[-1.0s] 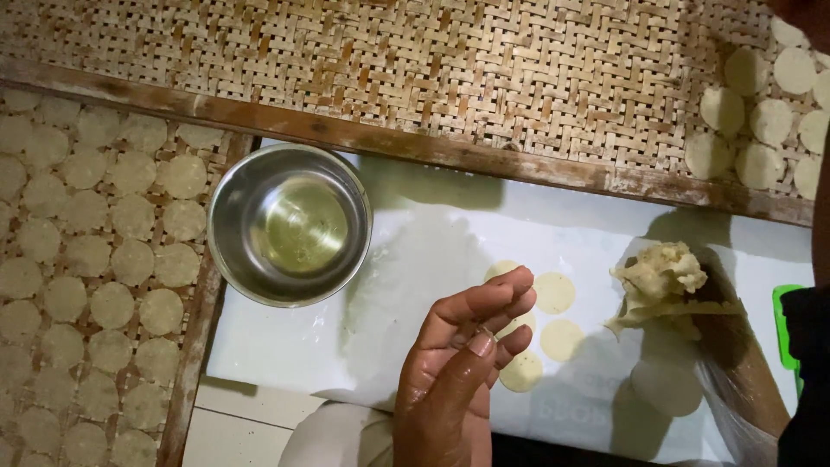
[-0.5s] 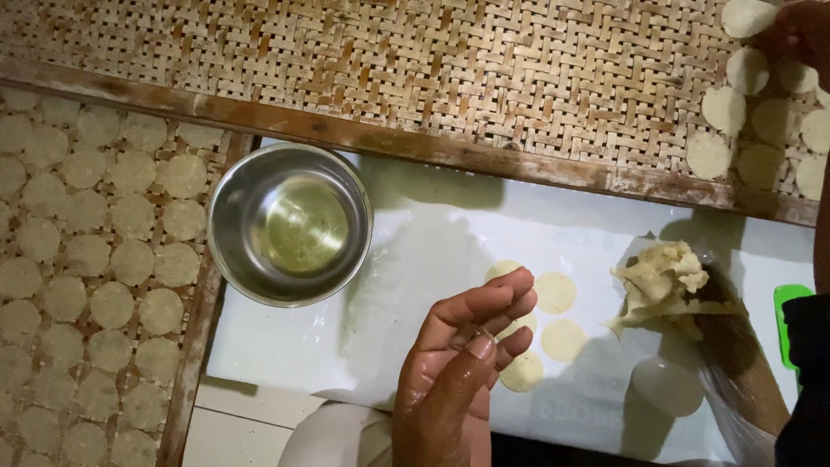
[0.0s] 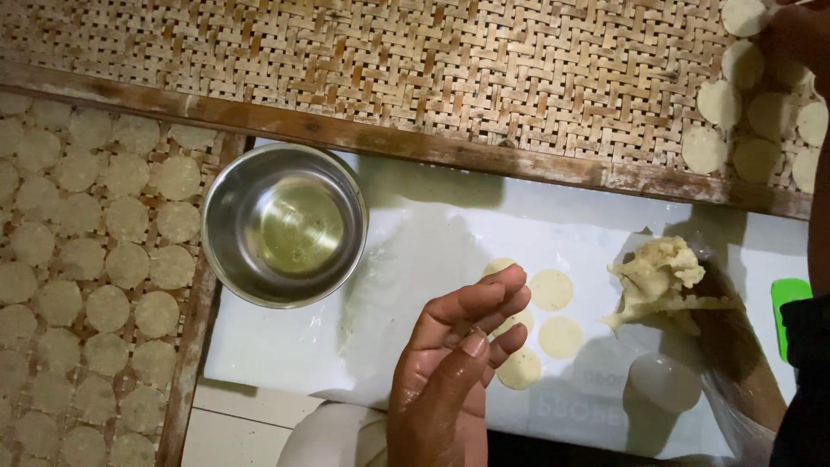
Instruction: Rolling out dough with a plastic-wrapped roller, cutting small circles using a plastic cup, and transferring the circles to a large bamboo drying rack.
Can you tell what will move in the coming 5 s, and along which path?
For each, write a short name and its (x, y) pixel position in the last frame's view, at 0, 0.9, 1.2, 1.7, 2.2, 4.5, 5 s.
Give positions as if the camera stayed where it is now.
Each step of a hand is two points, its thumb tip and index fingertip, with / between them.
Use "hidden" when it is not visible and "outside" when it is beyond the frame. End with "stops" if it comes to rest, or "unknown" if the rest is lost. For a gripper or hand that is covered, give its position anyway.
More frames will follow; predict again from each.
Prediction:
small pale dough circle: (743, 16) (754, 52) stops
left hand: (480, 351)/(496, 295) (436, 317)/(450, 268) (432, 322)/(446, 271) (446, 342)/(457, 283) (451, 343)/(464, 283) (468, 326)/(477, 283) (466, 329)/(475, 285)

